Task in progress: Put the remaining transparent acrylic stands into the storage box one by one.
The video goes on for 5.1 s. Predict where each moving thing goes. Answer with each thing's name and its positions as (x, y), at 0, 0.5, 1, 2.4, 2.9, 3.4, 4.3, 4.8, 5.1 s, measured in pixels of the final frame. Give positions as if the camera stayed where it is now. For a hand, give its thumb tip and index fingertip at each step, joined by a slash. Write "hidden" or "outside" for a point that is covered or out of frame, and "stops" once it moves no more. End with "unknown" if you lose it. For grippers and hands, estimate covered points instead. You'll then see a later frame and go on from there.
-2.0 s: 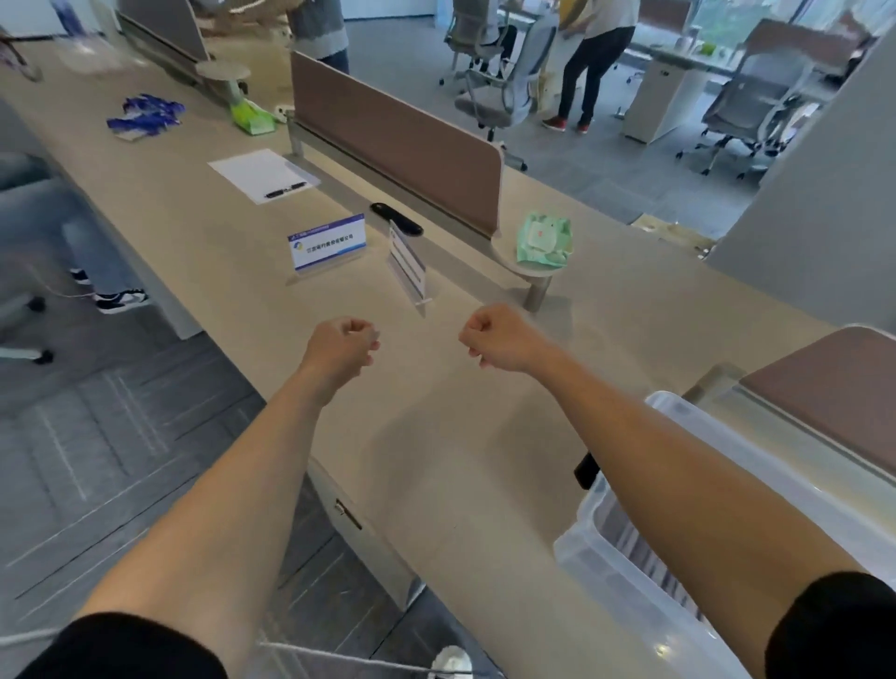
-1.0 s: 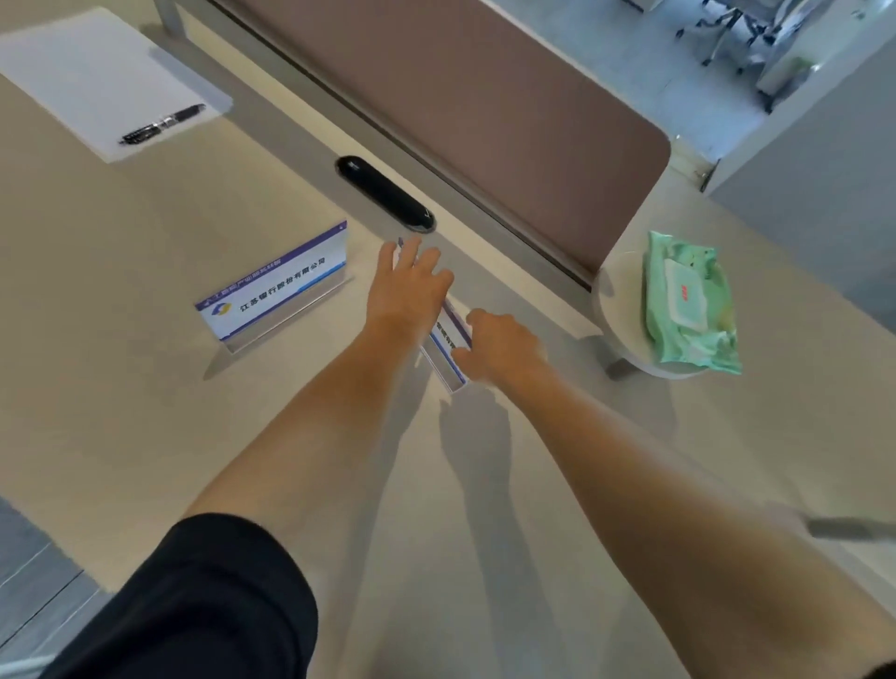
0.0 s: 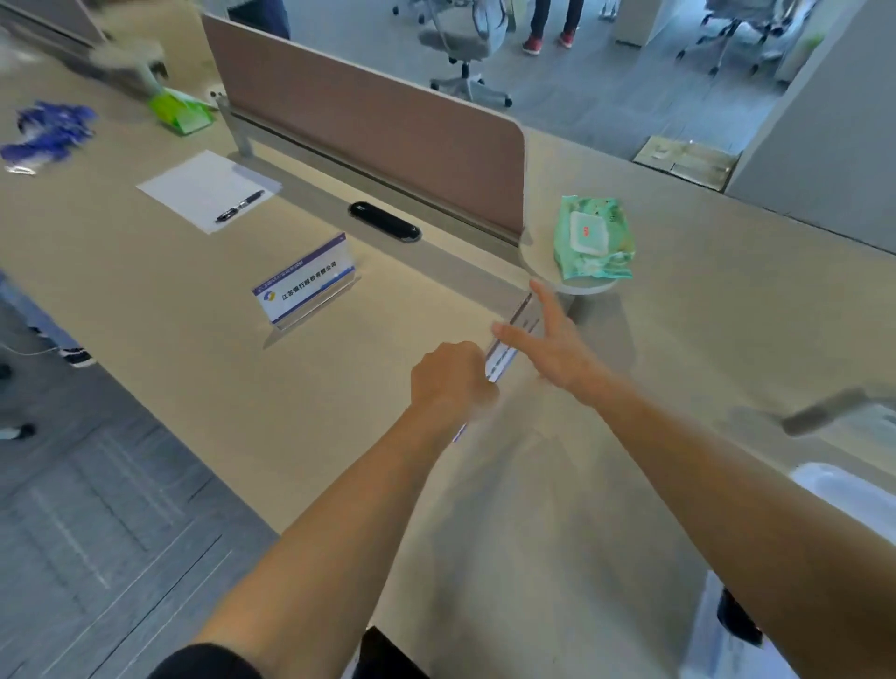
acrylic name stand with blue and white card: (500, 358) (797, 481) outside outside outside outside outside outside outside
left hand: (474, 390)/(472, 383) (816, 602)/(744, 471) outside outside (816, 613)/(798, 522) outside outside (816, 633)/(814, 576) (818, 613)/(798, 533)
right hand: (495, 323)/(530, 280) (783, 385)/(772, 325) outside outside outside outside outside outside outside

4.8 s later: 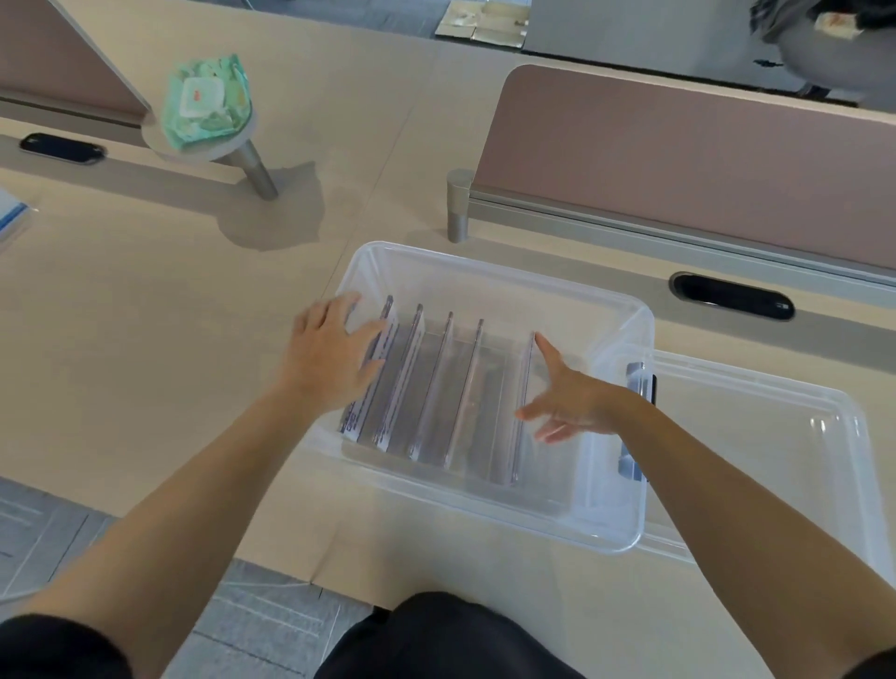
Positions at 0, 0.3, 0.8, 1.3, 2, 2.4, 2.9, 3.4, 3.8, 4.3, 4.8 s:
acrylic name stand with blue and white card: (522, 410) (517, 403) (501, 405) (502, 400) (503, 391) stops
acrylic name stand with bank logo card: (8, 214) (8, 214) (8, 214) (8, 214) (8, 214) (8, 214) (8, 214) (8, 214) (29, 237) (23, 230) (30, 190)
left hand: (371, 368)/(371, 329) (370, 354)/(352, 301) (369, 349)/(350, 301) (367, 349)/(350, 300) (279, 349)/(273, 323) outside outside outside outside outside outside
right hand: (512, 420)/(528, 335) (499, 419)/(514, 360) (479, 416)/(508, 361) (480, 413)/(503, 358) (387, 355)/(405, 331) (31, 356)/(64, 339) outside outside outside outside outside

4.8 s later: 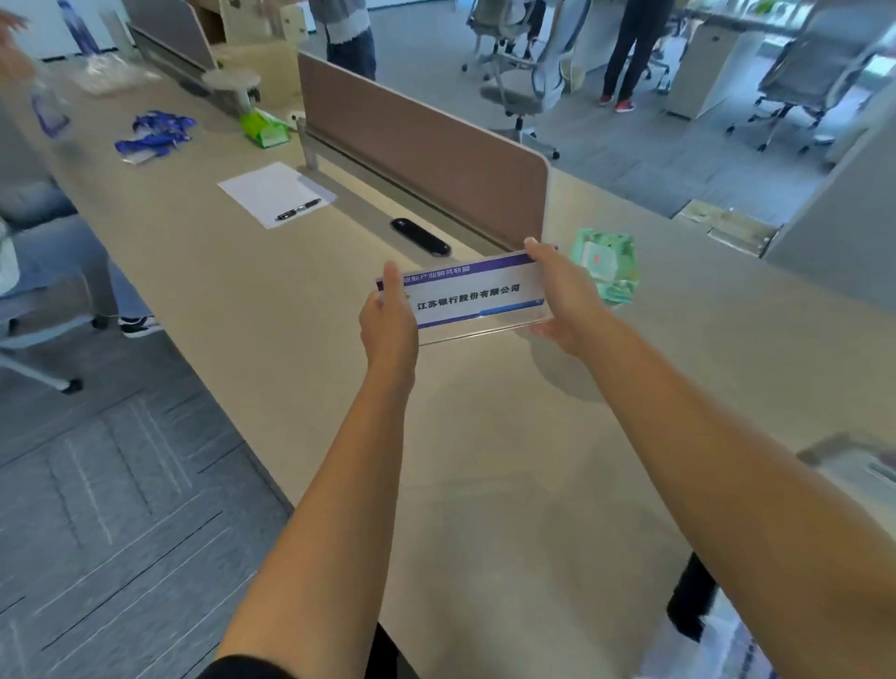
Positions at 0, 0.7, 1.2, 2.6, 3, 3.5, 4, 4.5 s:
acrylic name stand with bank logo card: (469, 297) outside outside outside outside outside outside outside
left hand: (392, 262)/(416, 295) (803, 501)/(812, 538) unknown
right hand: (523, 242)/(517, 264) outside unknown

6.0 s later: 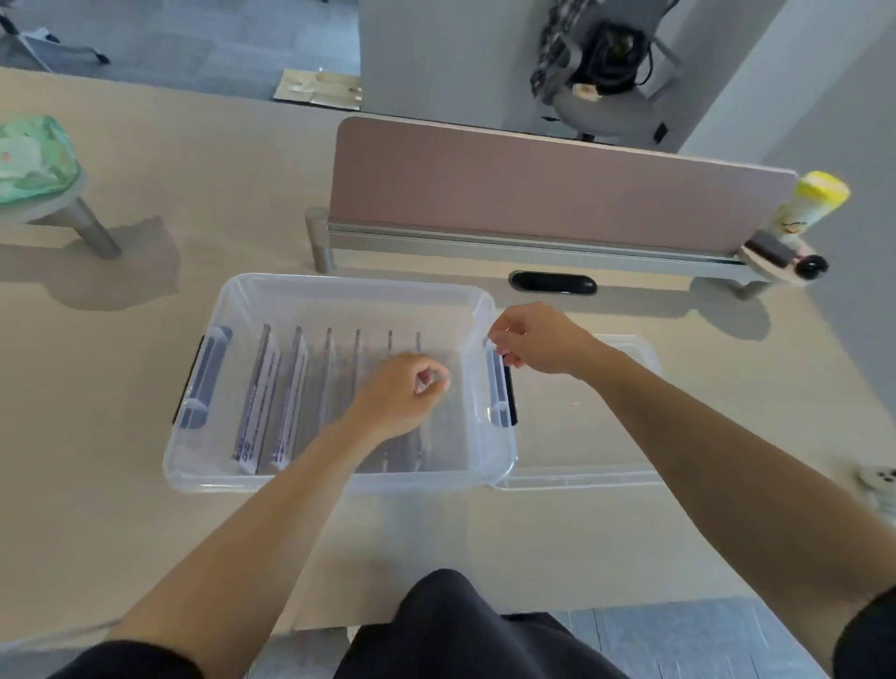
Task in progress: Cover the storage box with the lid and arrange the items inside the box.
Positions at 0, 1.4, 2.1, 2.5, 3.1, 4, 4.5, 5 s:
clear plastic box lid: (577, 413) (566, 421) (605, 352) (664, 323) (618, 436) (595, 427) (659, 387) (583, 411)
left hand: (444, 379)/(445, 381) (547, 376)/(528, 334) (580, 308)/(566, 274) (665, 325)/(637, 310) (622, 508)/(612, 492) (555, 407)/(512, 385) (603, 357)/(547, 333) (436, 391)/(386, 351)
right hand: (496, 335)/(495, 343) (593, 366)/(585, 330) (629, 293)/(627, 280) (710, 329)/(699, 311) (673, 514)/(669, 488) (662, 394)/(693, 394) (730, 345)/(751, 345) (702, 356)/(677, 336)

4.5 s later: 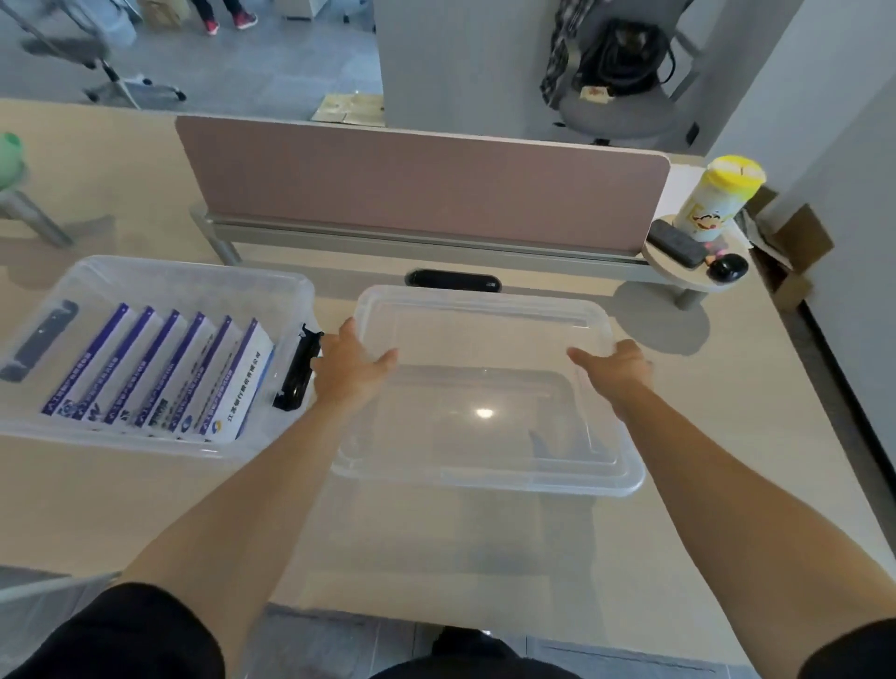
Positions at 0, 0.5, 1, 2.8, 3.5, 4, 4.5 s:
clear plastic box lid: (486, 389) (251, 384) (111, 360) (158, 342) (164, 353) (151, 351) (154, 351)
left hand: (397, 349)/(350, 321) (65, 346)/(32, 307) outside (23, 312)/(38, 303) (32, 339)/(49, 311) (132, 341)/(148, 302) (87, 324)/(82, 298)
right hand: (566, 348)/(613, 352) (407, 341)/(410, 322) (280, 312)/(279, 288) (278, 345)/(292, 319) (280, 362)/(297, 322) (155, 337)/(177, 302) (194, 325)/(223, 300)

